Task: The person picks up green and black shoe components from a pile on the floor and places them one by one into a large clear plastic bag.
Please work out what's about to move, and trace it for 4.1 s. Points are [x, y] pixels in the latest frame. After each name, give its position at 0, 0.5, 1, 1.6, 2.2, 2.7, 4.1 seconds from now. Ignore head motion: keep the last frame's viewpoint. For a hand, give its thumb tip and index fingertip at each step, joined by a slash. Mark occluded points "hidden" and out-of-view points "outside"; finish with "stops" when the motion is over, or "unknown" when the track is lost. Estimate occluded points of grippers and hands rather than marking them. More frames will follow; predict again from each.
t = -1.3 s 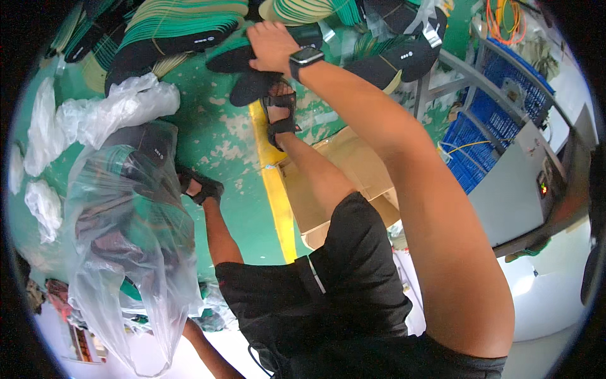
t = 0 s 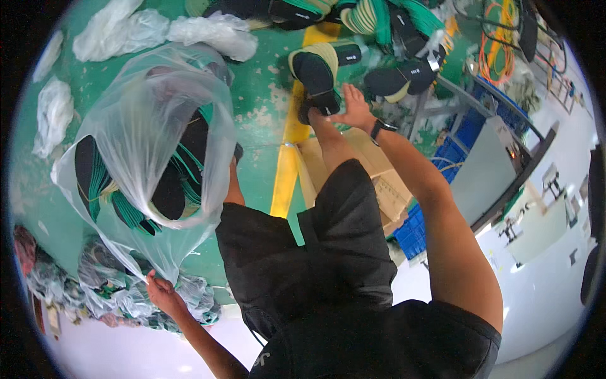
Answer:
large clear plastic bag: [147, 156] [144, 148] [144, 145] [147, 152] [116, 218] [149, 164] [147, 171]
stack of green, tan and black insoles: [314, 68] [316, 68] [310, 70] [330, 51] [160, 233] [144, 224] [144, 224]
stack of black-topped green insoles: [345, 55] [345, 55] [345, 55] [345, 55] [345, 55] [345, 55] [192, 274]
left hand: [151, 277]/[155, 272] [143, 265]/[150, 263] [129, 267]/[142, 272] [138, 281]/[144, 276] [127, 293]/[126, 276] [127, 295]/[126, 279] [131, 297]/[127, 278]
right hand: [329, 120]/[347, 83] [318, 93]/[340, 71] [308, 94]/[338, 70] [326, 70]/[346, 55] [197, 330]/[144, 276] [246, 209]/[242, 201] [239, 289]/[201, 232]

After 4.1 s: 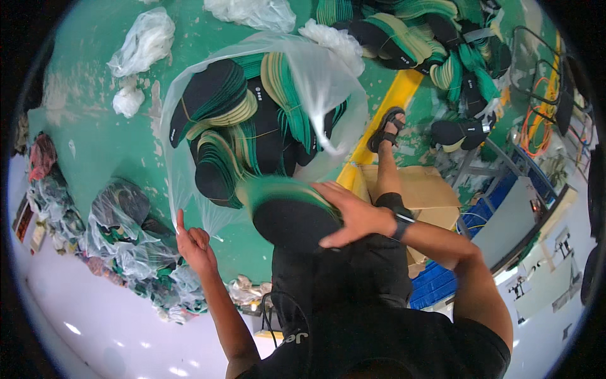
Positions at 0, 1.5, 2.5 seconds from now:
large clear plastic bag: [260, 123] [254, 131] [261, 136]
banded stack of green and black insoles: hidden [388, 44] [247, 174]
left hand: [178, 228]/[182, 210] [226, 199]/[232, 202] [185, 213]/[197, 212]
right hand: [326, 244]/[312, 184] [382, 60]/[400, 33] [253, 199]/[279, 138]

